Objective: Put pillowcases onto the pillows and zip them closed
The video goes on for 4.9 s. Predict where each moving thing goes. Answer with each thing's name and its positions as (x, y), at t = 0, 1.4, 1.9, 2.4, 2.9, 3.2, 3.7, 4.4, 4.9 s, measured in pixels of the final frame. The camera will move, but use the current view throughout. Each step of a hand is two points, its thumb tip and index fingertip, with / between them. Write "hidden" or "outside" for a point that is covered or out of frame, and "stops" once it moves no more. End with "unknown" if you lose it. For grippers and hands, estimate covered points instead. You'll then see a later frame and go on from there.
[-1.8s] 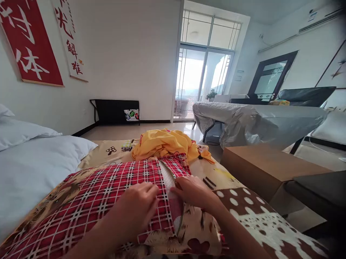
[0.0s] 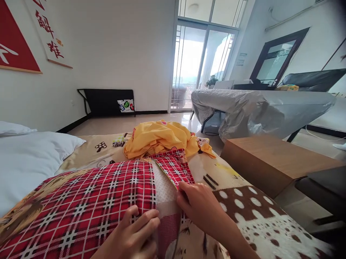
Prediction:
pillow in red plaid pillowcase: (105, 212) hidden (106, 217) (81, 228) (72, 230) (61, 239) outside outside outside

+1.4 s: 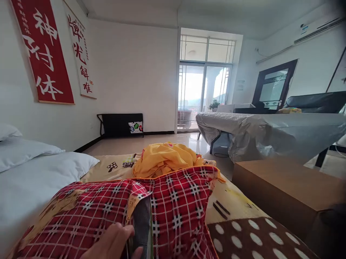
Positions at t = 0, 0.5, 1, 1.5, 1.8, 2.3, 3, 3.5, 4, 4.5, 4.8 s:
pillow in red plaid pillowcase: hidden (125, 225) (109, 229) (99, 234) (91, 240) (81, 251) outside outside (101, 254) outside outside

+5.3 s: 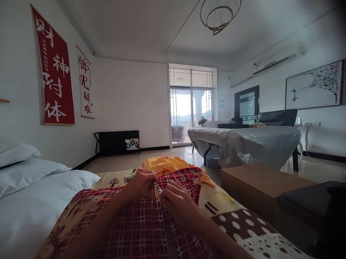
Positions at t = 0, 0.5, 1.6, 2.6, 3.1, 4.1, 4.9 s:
pillow in red plaid pillowcase: (132, 222) (128, 223) (128, 227) (126, 228) (126, 232) (126, 232) (129, 234)
right hand: (163, 197)/(163, 206) (160, 199)/(161, 204) (165, 209)/(164, 211) (169, 214)/(172, 222) (169, 214)/(171, 221) (170, 202)/(170, 208) (170, 203)/(170, 208)

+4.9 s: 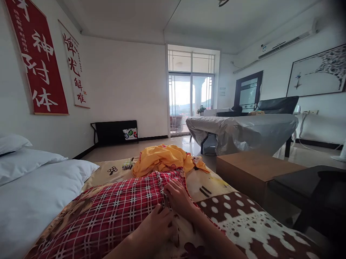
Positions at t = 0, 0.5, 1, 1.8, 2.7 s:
left hand: (174, 235)/(172, 231) (171, 227)/(168, 226) (163, 191)/(160, 192) (165, 192)/(168, 194) (163, 198)/(162, 210)
right hand: (165, 189)/(165, 194) (167, 190)/(167, 195) (166, 193)/(166, 198) (170, 202)/(170, 208) (168, 205)/(167, 210)

